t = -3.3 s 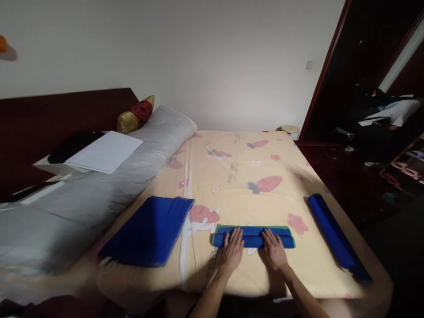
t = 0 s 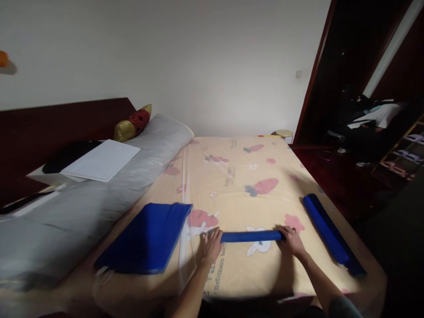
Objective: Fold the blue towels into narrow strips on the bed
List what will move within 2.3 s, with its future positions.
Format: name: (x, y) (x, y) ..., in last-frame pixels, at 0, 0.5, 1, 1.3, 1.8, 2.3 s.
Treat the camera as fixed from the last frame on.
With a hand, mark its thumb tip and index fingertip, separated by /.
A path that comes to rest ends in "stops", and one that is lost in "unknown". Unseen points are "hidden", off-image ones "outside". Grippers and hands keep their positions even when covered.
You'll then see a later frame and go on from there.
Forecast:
rolled blue towel with green edge: (251, 236) (262, 236) (267, 261) (281, 254) (317, 226) (334, 183)
right hand: (281, 238)/(276, 230) (280, 222)/(279, 214) (265, 266)/(270, 255) (293, 250)/(286, 235) (323, 199)/(324, 192) (361, 193)/(360, 182)

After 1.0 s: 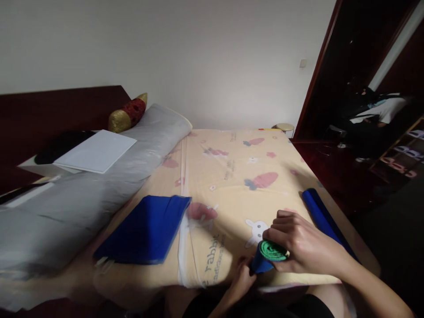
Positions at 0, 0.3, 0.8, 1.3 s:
rolled blue towel with green edge: (266, 254) (283, 251) (318, 222) (336, 179)
right hand: (266, 263)/(271, 251) (296, 248)/(288, 232) (326, 195)/(327, 188) (364, 189)/(364, 178)

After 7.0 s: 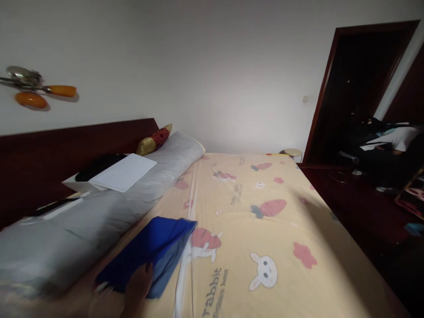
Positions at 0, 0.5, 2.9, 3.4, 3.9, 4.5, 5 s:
plain royal blue towel: (147, 252) (207, 279) hidden hidden (273, 282) (269, 232) (269, 269)
left hand: (153, 257)/(152, 263) (208, 234)/(209, 233) unknown

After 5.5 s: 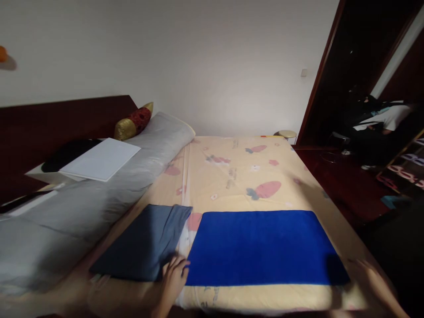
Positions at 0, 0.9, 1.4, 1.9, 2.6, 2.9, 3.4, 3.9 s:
left hand: (188, 267)/(196, 264) (252, 255)/(250, 241) (187, 278)/(188, 261) (195, 267)/(193, 252) (208, 244)/(206, 233) (240, 237)/(243, 224) (213, 222)/(210, 213) (213, 223)/(211, 213)

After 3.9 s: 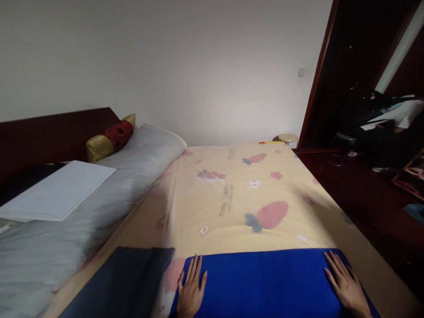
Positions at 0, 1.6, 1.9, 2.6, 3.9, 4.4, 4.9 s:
right hand: (326, 273)/(326, 254) outside/(352, 316) outside outside/(278, 315) outside/(372, 317) outside/(285, 309) outside/(295, 301)

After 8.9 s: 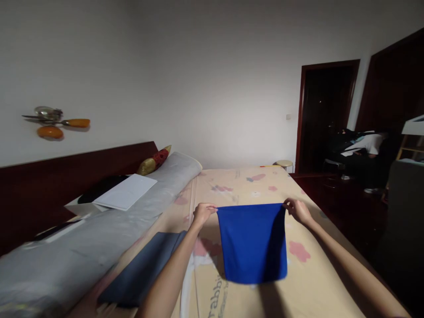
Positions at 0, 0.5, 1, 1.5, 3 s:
plain royal blue towel: (252, 243) (257, 247) (262, 275) stops
left hand: (220, 206)/(218, 207) (220, 276)/(223, 276) outside (257, 302)/(260, 280) (235, 288)/(237, 270)
right hand: (282, 203)/(284, 206) (296, 264)/(296, 269) (298, 302)/(299, 309) (262, 300)/(259, 282) (285, 285)/(286, 269)

